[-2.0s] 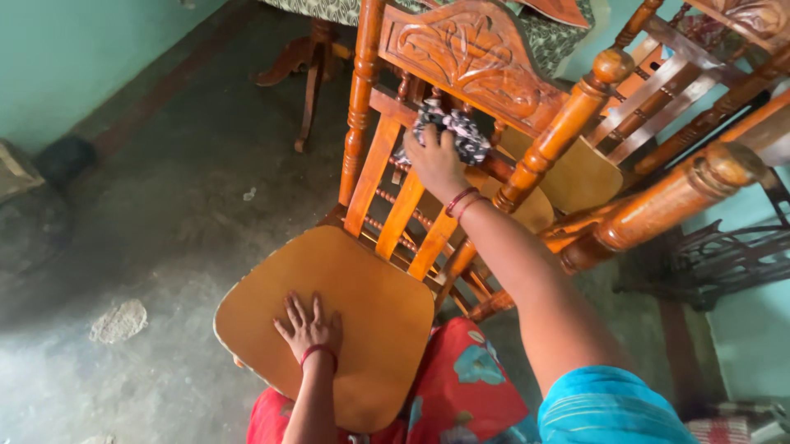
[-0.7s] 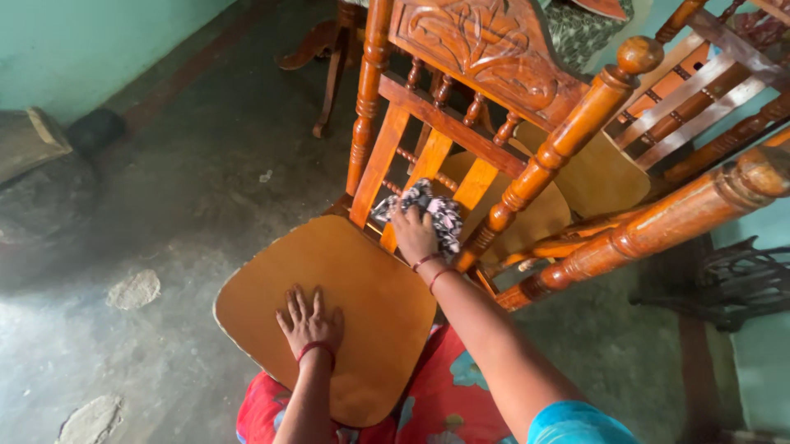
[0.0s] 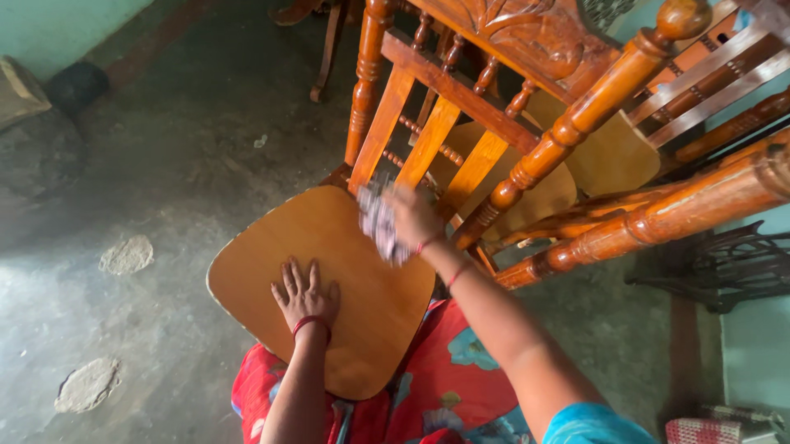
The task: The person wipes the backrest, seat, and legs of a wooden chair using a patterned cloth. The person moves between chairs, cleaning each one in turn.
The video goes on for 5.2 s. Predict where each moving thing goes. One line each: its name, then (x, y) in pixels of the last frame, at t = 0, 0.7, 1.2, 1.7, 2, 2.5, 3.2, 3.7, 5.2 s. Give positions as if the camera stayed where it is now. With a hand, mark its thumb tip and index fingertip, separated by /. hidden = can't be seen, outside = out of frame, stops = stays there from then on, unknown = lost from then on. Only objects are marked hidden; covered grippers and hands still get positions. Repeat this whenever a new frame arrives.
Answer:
black and pink patterned cloth: (383, 222) (394, 196) (379, 233) (303, 223) (395, 239) (368, 322) (484, 211) (573, 99) (624, 74)
carved wooden chair: (389, 203) (398, 207) (388, 206) (387, 205) (390, 212) (387, 213) (399, 219) (415, 232) (417, 228)
left hand: (335, 284)/(312, 261) (336, 287)/(314, 263) (337, 284)/(314, 261) (337, 287)/(315, 264) (338, 289)/(317, 267) (336, 310)/(321, 299) (402, 370)/(384, 325) (399, 369)/(385, 325) (319, 346)/(328, 298)
right hand: (402, 208)/(384, 197) (371, 209)/(371, 202) (368, 251)/(369, 225) (312, 245)/(290, 240) (394, 261)/(378, 244) (350, 366)/(348, 341) (491, 198)/(486, 190) (547, 127)/(564, 97) outside

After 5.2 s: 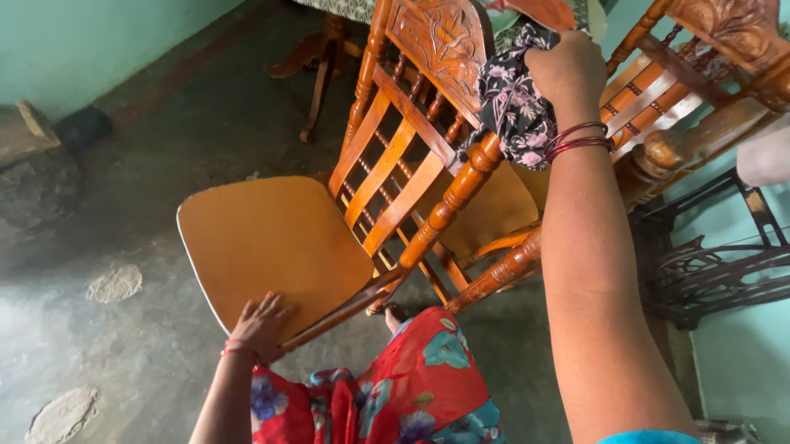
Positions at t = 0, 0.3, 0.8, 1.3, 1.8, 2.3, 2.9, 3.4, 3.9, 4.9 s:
black and pink patterned cloth: (513, 109) (489, 107) (450, 111) (389, 118) (402, 91) (407, 191) (419, 237) (386, 237) (399, 239) (388, 61)
carved wooden chair: (354, 218) (341, 220) (337, 220) (315, 231) (306, 242) (312, 226) (321, 228) (321, 228) (321, 228) (336, 206)
left hand: (283, 350)/(295, 306) (285, 347)/(284, 301) (335, 293)/(323, 255) (386, 210)/(349, 151) (412, 179)/(375, 110) (388, 211)/(382, 184) (408, 209)/(375, 192) (347, 182)/(356, 179) (414, 229)/(403, 206) (383, 128)/(357, 54)
right hand: (534, 54)/(548, 46) (506, 50)/(517, 54) (460, 47)/(475, 56) (390, 57)/(404, 41) (410, 95)/(411, 69) (404, 215)/(395, 197) (476, 225)/(451, 206) (429, 252)/(426, 248) (415, 239)/(410, 202) (387, 55)/(414, 28)

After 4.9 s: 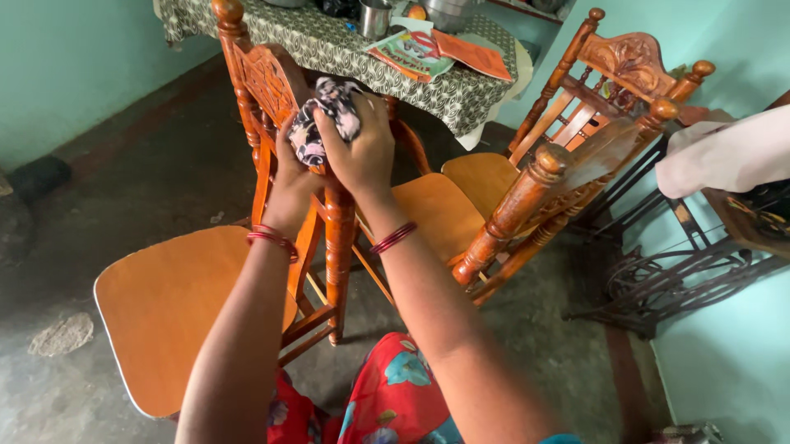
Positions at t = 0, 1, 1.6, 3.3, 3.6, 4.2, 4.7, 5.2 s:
black and pink patterned cloth: (323, 120) (346, 259) (343, 260) (514, 158) (543, 168) (475, 192) (576, 145) (476, 157)
carved wooden chair: (284, 247) (257, 239) (285, 216) (135, 242) (161, 215) stops
carved wooden chair: (475, 228) (475, 228) (475, 228) (421, 253) (460, 251) (434, 241) (440, 255) (398, 254)
left hand: (328, 175)/(301, 114) (354, 143)/(330, 117) (358, 158)/(299, 124) (172, 129)/(149, 122) (333, 102)/(293, 79) (498, 264)/(474, 192) (443, 262)/(432, 214) (311, 295)/(301, 259)
right hand: (321, 114)/(343, 91) (342, 263)/(352, 234) (336, 268)/(346, 232) (512, 173)/(530, 134) (560, 151)/(556, 142) (481, 178)/(483, 173) (579, 169)/(594, 147) (485, 148)/(479, 141)

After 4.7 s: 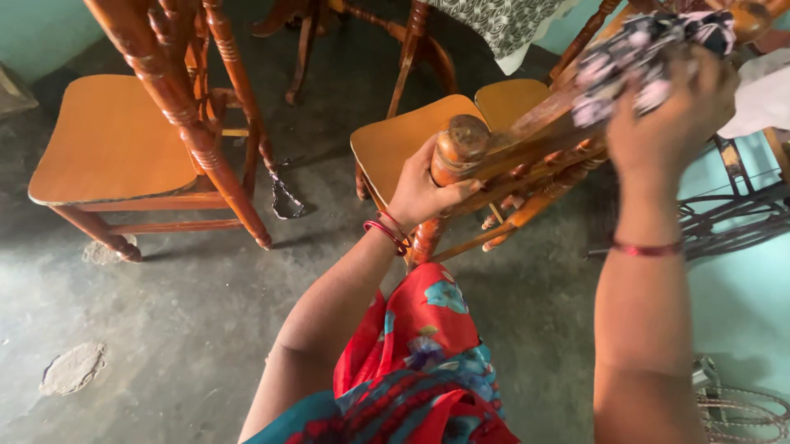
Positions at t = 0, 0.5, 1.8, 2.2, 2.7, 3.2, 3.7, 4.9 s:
black and pink patterned cloth: (636, 62) (527, 67) (435, 18) (554, 44) (544, 49) (424, 44) (556, 89) (635, 45)
carved wooden chair: (463, 185) (418, 182) (378, 163) (428, 164) (435, 163) (459, 149) (432, 151) (446, 155)
left hand: (475, 187)/(465, 136) (334, 216)/(322, 180) (224, 108)/(190, 78) (353, 87)/(322, 60) (385, 74)/(336, 48) (371, 62)/(328, 40) (378, 64)/(333, 37) (384, 72)/(338, 43)
right hand: (634, 91)/(657, 64) (543, 54)/(531, 49) (456, 7)/outside (572, 29)/(578, 25) (556, 36)/(567, 29) (386, 89)/(387, 53) (526, 103)/(560, 77) (599, 83)/(618, 39)

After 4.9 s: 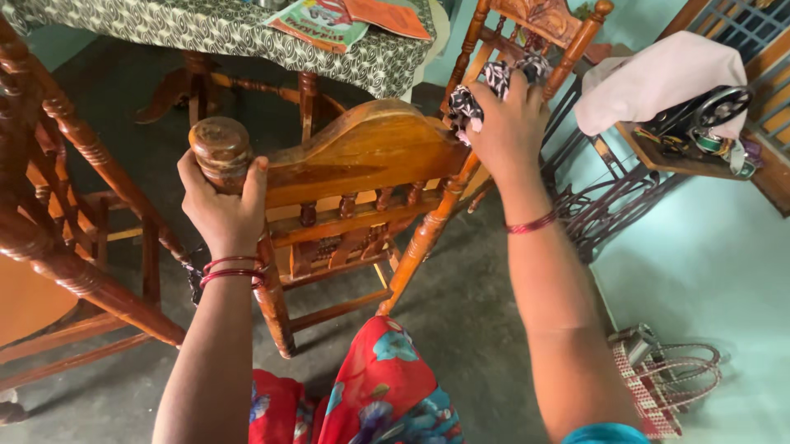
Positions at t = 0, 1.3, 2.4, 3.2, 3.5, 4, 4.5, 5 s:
black and pink patterned cloth: (491, 92) (461, 138) (267, 137) (319, 195) (381, 177) (310, 221) (429, 208) (386, 209)
carved wooden chair: (352, 220) (327, 232) (309, 239) (316, 239) (318, 233) (334, 222) (329, 230) (325, 229)
left hand: (262, 161)/(207, 143) (259, 163)/(206, 148) (263, 177)/(206, 151) (203, 169)/(187, 145) (220, 167)/(198, 146) (226, 168)/(200, 144) (231, 168)/(206, 145) (224, 168)/(196, 143)
right hand: (473, 128)/(476, 89) (416, 136)/(444, 104) (193, 155)/(196, 125) (293, 228)/(280, 214) (366, 201)/(377, 171) (292, 242)/(279, 220) (415, 224)/(423, 199) (368, 224)/(367, 201)

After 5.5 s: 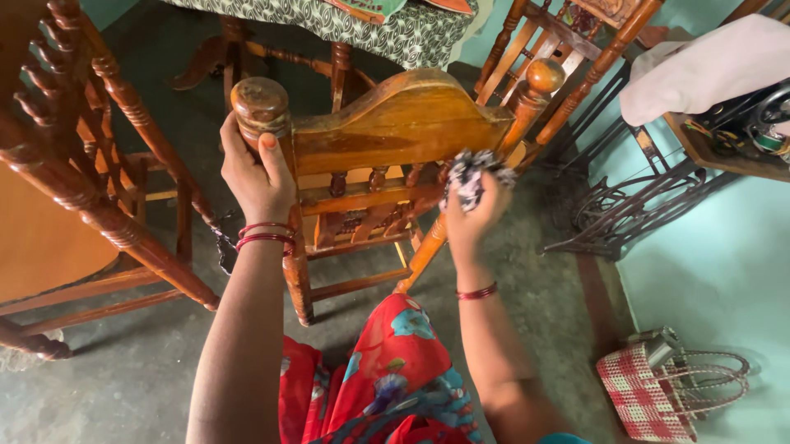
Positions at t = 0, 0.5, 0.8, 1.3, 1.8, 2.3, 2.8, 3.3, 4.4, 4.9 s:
black and pink patterned cloth: (476, 178) (452, 186) (513, 161) (467, 201) (443, 220) (368, 204) (386, 205) (322, 164) (296, 233) (344, 238)
left hand: (267, 130)/(241, 106) (265, 128)/(239, 105) (267, 129)/(239, 106) (268, 129)/(241, 106) (272, 129)/(246, 105) (268, 129)/(242, 106) (270, 128)/(241, 104) (264, 136)/(264, 108) (263, 142)/(288, 126) (265, 153)/(287, 129)
right hand: (450, 186)/(469, 172) (429, 201)/(437, 188) (482, 171)/(509, 155) (447, 209)/(470, 184) (425, 229)/(453, 214) (354, 218)/(357, 207) (374, 220)/(377, 208) (306, 196)/(307, 161) (270, 255)/(260, 238) (340, 249)/(328, 238)

